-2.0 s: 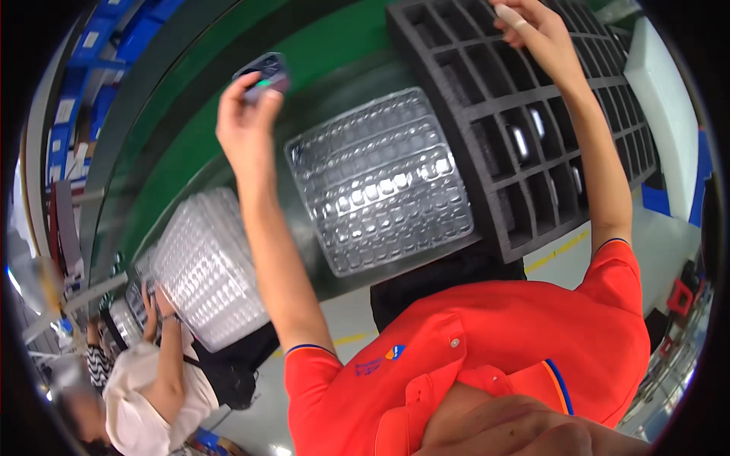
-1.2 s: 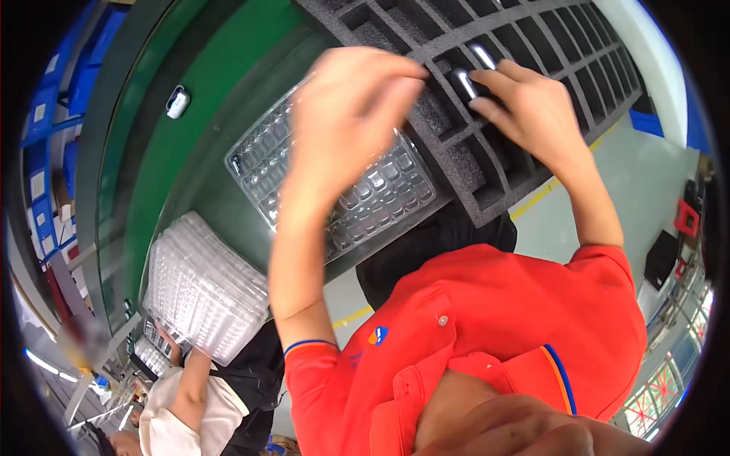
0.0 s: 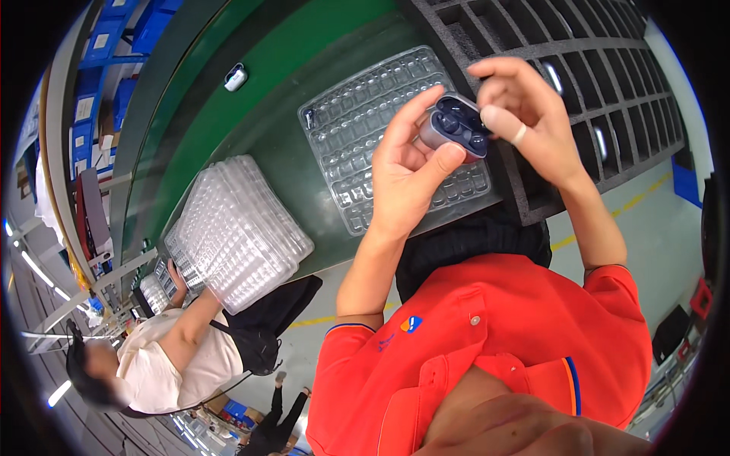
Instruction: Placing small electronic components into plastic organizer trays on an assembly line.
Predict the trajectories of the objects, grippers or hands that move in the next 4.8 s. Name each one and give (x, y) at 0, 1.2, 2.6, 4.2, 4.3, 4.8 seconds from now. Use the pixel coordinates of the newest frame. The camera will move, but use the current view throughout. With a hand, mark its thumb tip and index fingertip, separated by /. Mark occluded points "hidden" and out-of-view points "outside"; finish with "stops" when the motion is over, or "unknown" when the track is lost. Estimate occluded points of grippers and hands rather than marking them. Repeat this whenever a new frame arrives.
silver-blue earbud charging case: (456, 128) (259, 72) (222, 111) stops
silver-blue earbud charging case: hidden hidden (585, 82) (510, 112) (465, 122) (283, 74)
silver-blue earbud charging case: hidden hidden hidden (451, 119) (426, 138) (283, 94)
left hand: (462, 147)/(434, 87) (263, 75)/(246, 63) (532, 89)/(533, 66) (502, 116)/(479, 95) (465, 130)/(450, 115) (301, 75)/(298, 76)
right hand: (483, 128)/(469, 82) (306, 70)/(307, 65) (568, 91)/(554, 57) (499, 83)/(510, 74) (471, 95)/(475, 85) (345, 58)/(342, 49)

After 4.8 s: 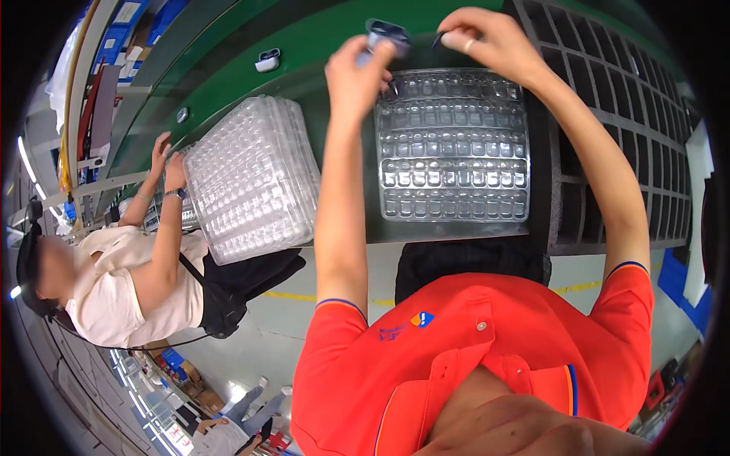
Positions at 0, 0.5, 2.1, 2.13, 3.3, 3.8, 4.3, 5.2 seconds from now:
silver-blue earbud charging case: (388, 38) (365, 23) (264, 74) stops
silver-blue earbud charging case: (364, 57) hidden (467, 111) (467, 116) (348, 1) (272, 47) stops
dark blue earbud: (437, 40) (400, 80) (408, 84) stops
left hand: (394, 47)/(386, 47) (351, 21)/(338, 26) (475, 125)/(461, 98) (486, 133)/(474, 105) (360, 8)/outside (354, 9)/(333, 3) (434, 74)/(432, 69) (570, 223)/(581, 200)
right hand: (446, 51)/(445, 42) (411, 81)/(402, 71) (475, 101)/(474, 98) (476, 100)/(475, 97) (426, 78)/(431, 72) (428, 81)/(425, 71) (617, 91)/(615, 79) (602, 225)/(609, 207)

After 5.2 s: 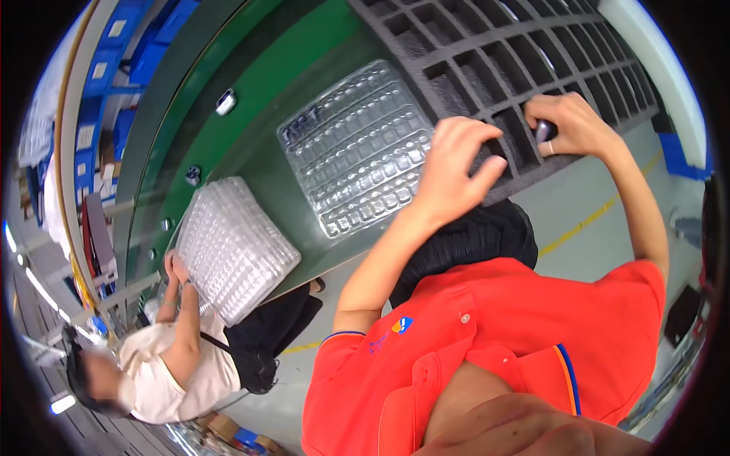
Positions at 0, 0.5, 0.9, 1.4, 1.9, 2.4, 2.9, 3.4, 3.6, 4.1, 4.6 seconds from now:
silver-blue earbud charging case: (545, 130) (542, 121) (487, 116) (357, 118) (289, 62) (279, 61) (261, 78) stops
left hand: (496, 163)/(493, 134) (508, 157)/(499, 125) (497, 138)/(475, 116) (397, 126)/(373, 115) (307, 73)/(292, 70) (280, 69)/(270, 61) (352, 94)/(350, 83) (560, 140)/(541, 117) (552, 137)/(539, 113) (553, 127)/(545, 104) (530, 77)/(542, 70)
right hand: (549, 146)/(545, 123) (542, 123)/(542, 108) (480, 79)/(479, 76) (380, 110)/(381, 95) (305, 50)/(307, 44) (332, 104)/(322, 100) (544, 62)/(532, 45) (579, 134)/(567, 106) (582, 131)/(567, 105) (585, 135)/(572, 112) (588, 132)/(573, 110)

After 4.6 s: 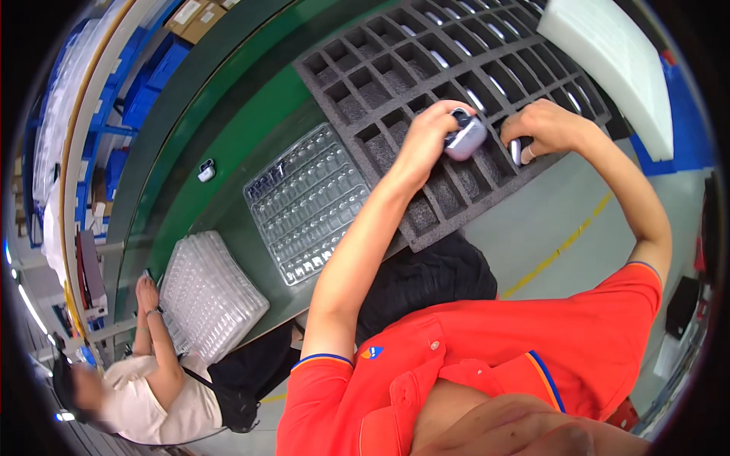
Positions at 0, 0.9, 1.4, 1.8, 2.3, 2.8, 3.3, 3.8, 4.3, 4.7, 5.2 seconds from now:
silver-blue earbud charging case: (464, 137) (206, 221) (229, 156) (238, 137) (229, 144) (262, 191) (256, 193) (187, 159) (234, 128) (221, 147) (221, 147)
silver-blue earbud charging case: (516, 150) (258, 203) (225, 172) (231, 121) (189, 183) stops
left hand: (456, 122)/(470, 112) (329, 204)/(299, 186) (290, 160)/(272, 150) (250, 114)/(249, 117) (239, 130)/(235, 122) (336, 188)/(310, 166) (335, 188)/(302, 157) (259, 136)/(232, 113) (260, 124)/(241, 116) (274, 144)/(262, 132) (293, 161)/(285, 153)
right hand: (528, 162)/(511, 143) (316, 187)/(299, 164) (275, 143)/(276, 136) (300, 151)/(299, 144) (298, 149)/(293, 143) (317, 160)/(323, 161) (316, 178)/(315, 166) (242, 135)/(237, 122) (306, 152)/(304, 144) (308, 148)/(304, 142) (463, 83)/(462, 67)

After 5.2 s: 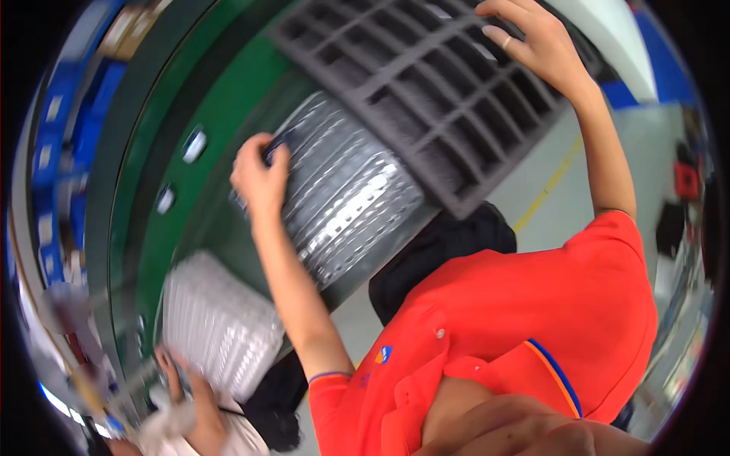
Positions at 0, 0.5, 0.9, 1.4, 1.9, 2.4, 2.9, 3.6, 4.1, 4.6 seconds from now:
silver-blue earbud charging case: hidden (531, 78) (529, 74) (550, 78) (559, 49) (350, 161) (242, 185) (193, 117) (153, 206) (153, 206)
silver-blue earbud charging case: hidden (480, 58) (476, 58) (469, 59) (460, 60) (374, 196) (294, 190) (223, 123) (227, 149) (250, 170)
left hand: (279, 148)/(267, 141) (301, 149)/(296, 135) (496, 65)/(473, 52) (482, 62)/(465, 48) (448, 47)/(461, 36) (387, 157)/(367, 135) (316, 163)/(301, 161) (210, 102)/(221, 112) (201, 151)/(215, 135) (230, 172)/(236, 151)
right hand: (488, 34)/(485, 18) (542, 86)/(540, 76) (537, 88)/(524, 64) (543, 87)/(536, 80) (555, 65)/(547, 42) (373, 148)/(344, 136) (290, 156)/(279, 140) (307, 125)/(306, 119) (310, 124)/(303, 116) (301, 133)/(298, 130)

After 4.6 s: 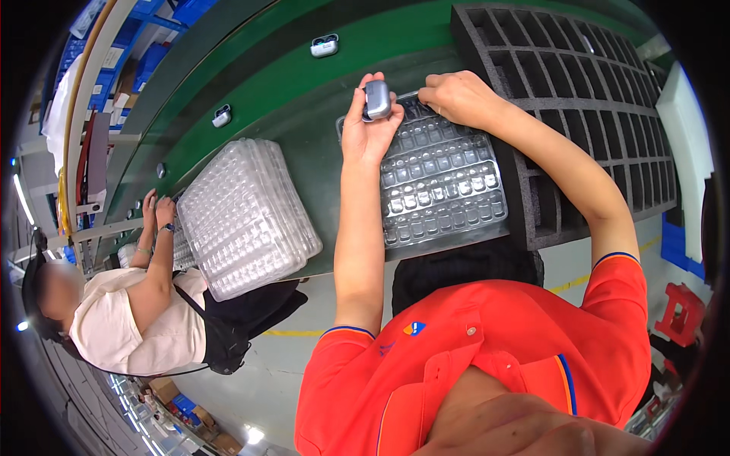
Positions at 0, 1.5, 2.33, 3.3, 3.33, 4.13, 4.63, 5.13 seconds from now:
silver-blue earbud charging case: (378, 99) (352, 40) (289, 67) stops
silver-blue earbud charging case: hidden hidden hidden (625, 145) (624, 143) (554, 153) (473, 114) (378, 31)
left hand: (356, 89)/(370, 77) (367, 41)/(341, 29) (450, 158)/(441, 108) (403, 119)/(394, 94) (389, 119)/(387, 99) (546, 161)/(555, 130) (477, 145)/(454, 93) (394, 39)/(368, 21)
right hand: (435, 100)/(434, 96) (454, 103)/(452, 96) (644, 151)/(646, 138) (629, 150)/(617, 124) (630, 152)/(618, 125) (558, 142)/(542, 117) (480, 120)/(481, 104) (462, 74)/(468, 67)

